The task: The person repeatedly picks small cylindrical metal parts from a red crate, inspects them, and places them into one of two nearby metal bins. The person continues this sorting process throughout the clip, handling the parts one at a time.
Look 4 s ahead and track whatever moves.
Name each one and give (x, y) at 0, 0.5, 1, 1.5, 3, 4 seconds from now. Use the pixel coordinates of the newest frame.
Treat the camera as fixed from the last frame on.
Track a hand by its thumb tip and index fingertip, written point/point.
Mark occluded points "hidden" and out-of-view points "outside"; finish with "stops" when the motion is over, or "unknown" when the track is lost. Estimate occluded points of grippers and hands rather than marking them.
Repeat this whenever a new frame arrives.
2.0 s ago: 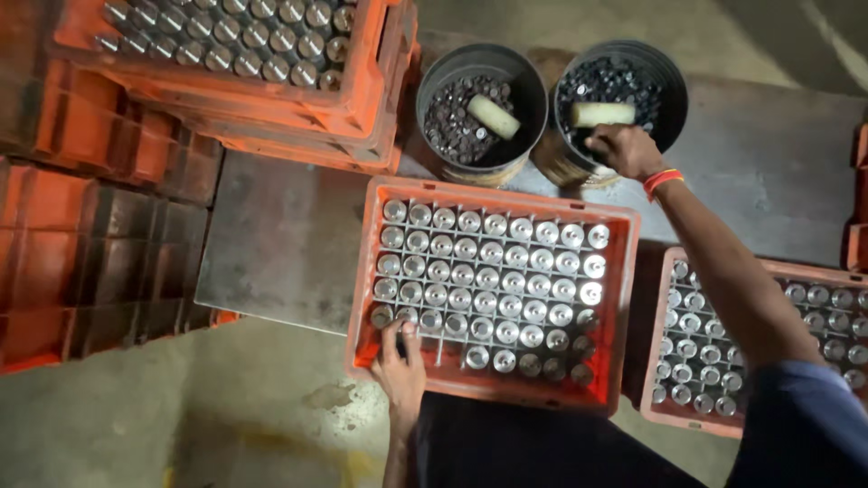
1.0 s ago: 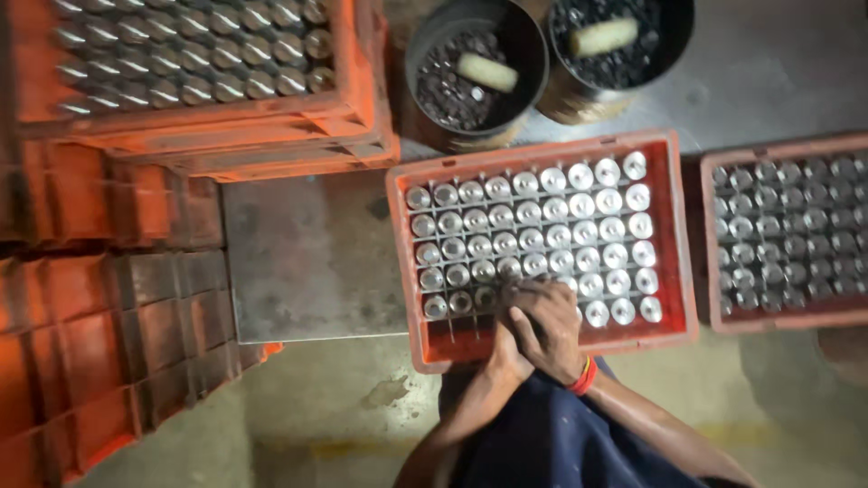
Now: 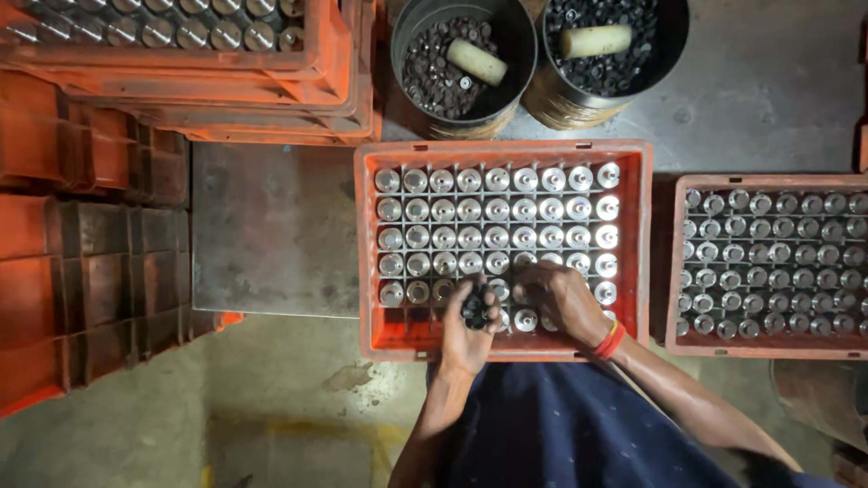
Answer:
handful of small black caps: (475, 308) (488, 313) (511, 319) (503, 316) (524, 323) (556, 335)
left hand: (466, 286)/(481, 280) (481, 285)/(491, 284) (518, 305)/(525, 291) (498, 289)/(511, 293) (540, 312)/(543, 292) (573, 331)/(566, 333)
right hand: (520, 295)/(515, 280) (548, 295)/(542, 280) (539, 322)/(536, 299) (562, 296)/(560, 283) (563, 322)/(562, 303) (576, 326)/(569, 310)

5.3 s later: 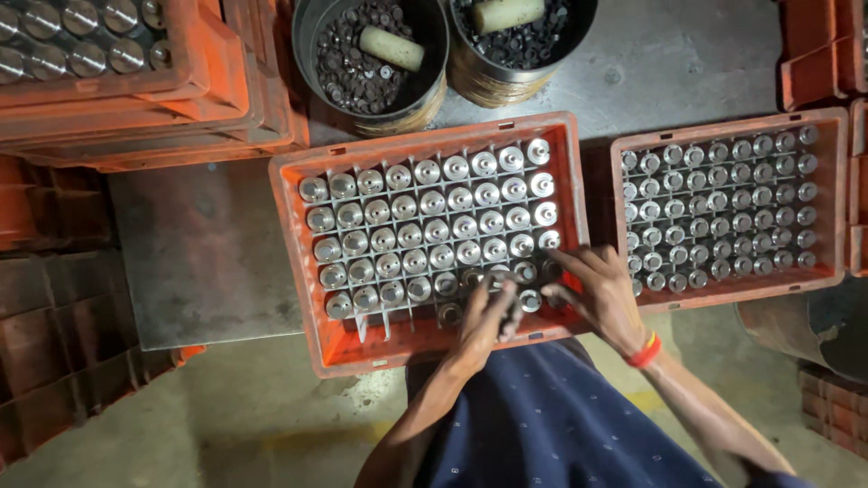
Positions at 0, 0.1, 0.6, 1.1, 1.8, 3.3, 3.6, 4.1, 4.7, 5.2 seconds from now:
handful of small black caps: (506, 309) (526, 317) (480, 308) (451, 312) (380, 310) (390, 285) (390, 290) (387, 273) (396, 284) (402, 288)
left hand: (512, 285)/(522, 282) (532, 300)/(538, 282) (475, 285)/(485, 302) (439, 284)/(444, 271) (356, 290)/(378, 290) (372, 265)/(393, 258) (369, 263)/(388, 263) (368, 264)/(385, 253) (382, 256)/(398, 264) (385, 266)/(395, 267)
right hand: (552, 293)/(554, 261) (542, 314)/(536, 289) (563, 313)/(550, 294) (458, 293)/(451, 285) (420, 258)/(416, 249) (425, 227)/(418, 215) (419, 213)/(405, 204) (429, 204)/(423, 197) (414, 202)/(405, 176) (463, 274)/(439, 255)

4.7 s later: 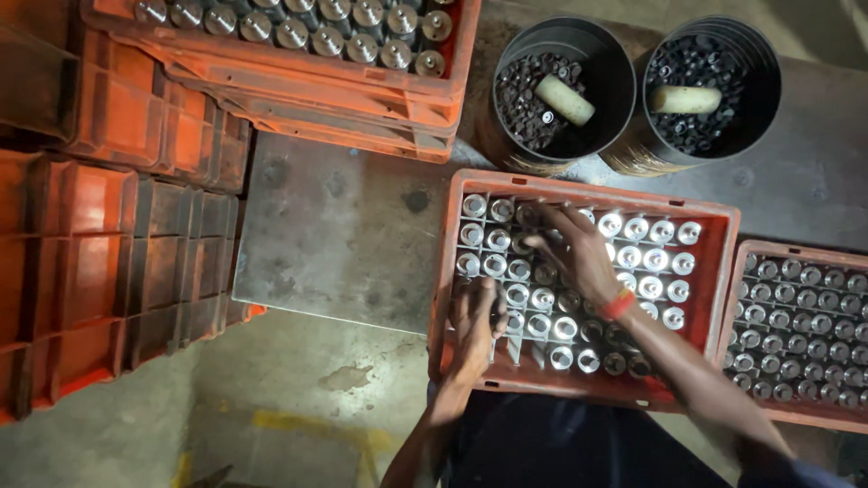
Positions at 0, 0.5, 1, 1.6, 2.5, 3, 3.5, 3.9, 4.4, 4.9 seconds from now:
handful of small black caps: hidden hidden hidden hidden hidden (675, 132) (575, 275) (524, 302) (482, 298) (458, 310)
left hand: (491, 280)/(499, 292) (487, 290)/(492, 293) (510, 285)/(523, 292) (493, 288)/(498, 284) (490, 291)/(494, 290) (484, 266)/(487, 266) (527, 284)/(548, 275) (506, 281)/(525, 277) (461, 275)/(478, 278) (438, 286)/(451, 283)
right hand: (534, 240)/(533, 214) (556, 319)/(540, 295) (544, 317)/(535, 294) (555, 286)/(540, 264) (648, 185)/(659, 165) (654, 114)/(663, 104) (594, 242)/(582, 241) (552, 277)/(547, 267) (554, 232)/(540, 214) (530, 309)/(503, 302)

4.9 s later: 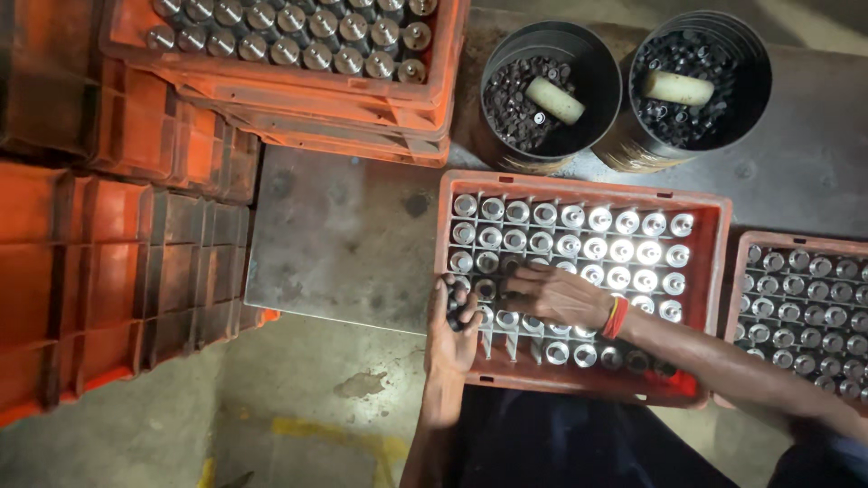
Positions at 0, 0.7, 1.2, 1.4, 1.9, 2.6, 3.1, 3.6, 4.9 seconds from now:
handful of small black caps: (456, 309) (497, 315) (521, 308) (533, 304) (517, 308) (541, 309) (520, 296) (540, 298) (542, 301)
left hand: (436, 285)/(449, 282) (485, 288)/(498, 286) (515, 286)/(520, 287) (529, 284)/(536, 282) (505, 283)/(521, 283) (554, 301)/(555, 288) (526, 281)/(535, 275) (538, 280)/(549, 278) (549, 282)/(556, 269)
right hand: (531, 307)/(504, 301) (579, 290)/(575, 280) (559, 303)/(552, 283) (557, 297)/(554, 280) (577, 283)/(567, 262) (565, 303)/(559, 291) (574, 257)/(562, 243) (570, 271)/(561, 257) (589, 259)/(591, 233)

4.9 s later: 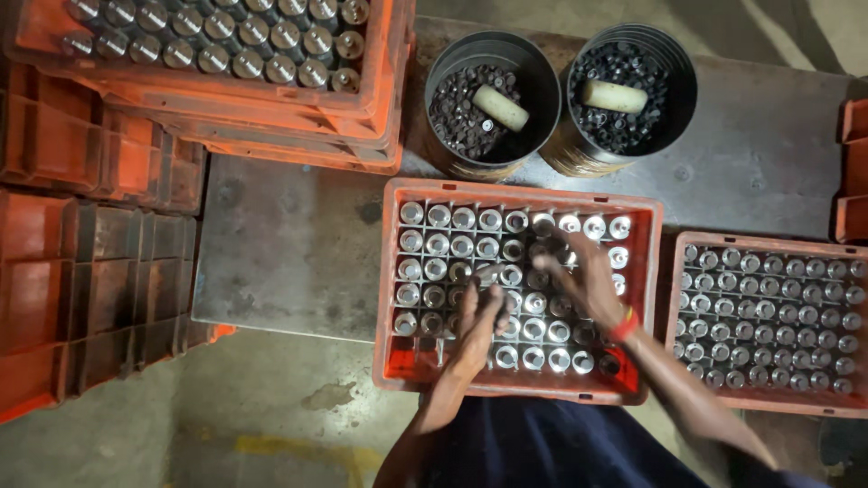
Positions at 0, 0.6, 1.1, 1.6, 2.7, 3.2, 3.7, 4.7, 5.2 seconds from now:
handful of small black caps: (494, 306) (489, 305) (492, 318) (521, 325) (509, 334) (516, 327) (538, 332) (521, 324) (513, 330)
left hand: (500, 287)/(507, 274) (479, 282)/(494, 278) (488, 295)/(502, 291) (517, 310)/(522, 293) (515, 308)/(525, 303) (514, 303)/(530, 311) (552, 320)/(551, 308) (526, 305)/(533, 300) (512, 297)/(523, 298)
right hand: (538, 263)/(539, 237) (543, 268)/(534, 247) (545, 291)/(541, 271) (538, 310)/(525, 299) (554, 327)/(548, 302) (589, 329)/(587, 303) (569, 337)/(571, 304) (561, 306)/(560, 286) (556, 304)/(554, 278)

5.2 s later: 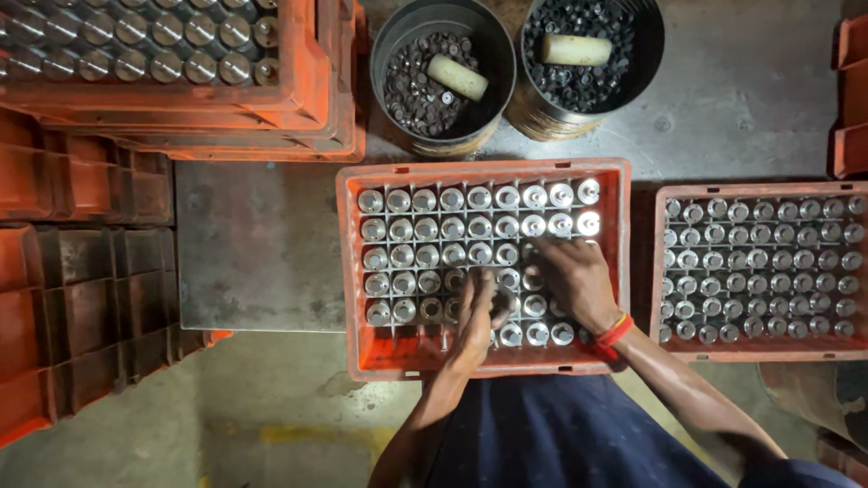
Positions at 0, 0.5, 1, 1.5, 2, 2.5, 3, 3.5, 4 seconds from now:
handful of small black caps: (496, 305) (506, 297) (538, 304) (520, 307) (491, 300) hidden hidden hidden hidden
handful of small black caps: hidden hidden hidden hidden hidden (568, 105) (526, 259) (494, 292) (481, 284)
left hand: (492, 273)/(505, 271) (491, 281)/(503, 280) (547, 296)/(544, 261) (531, 283)/(534, 278) (491, 277)/(497, 274) (466, 274)/(474, 269) (501, 263)/(520, 257) (489, 267)/(501, 268) (479, 262)/(484, 259)
right hand: (538, 274)/(534, 249) (572, 270)/(555, 249) (552, 295)/(541, 294) (597, 273)/(587, 254) (610, 144)/(605, 131) (546, 89)/(555, 88) (527, 234)/(529, 228) (543, 238)/(542, 223) (545, 235)/(532, 218)

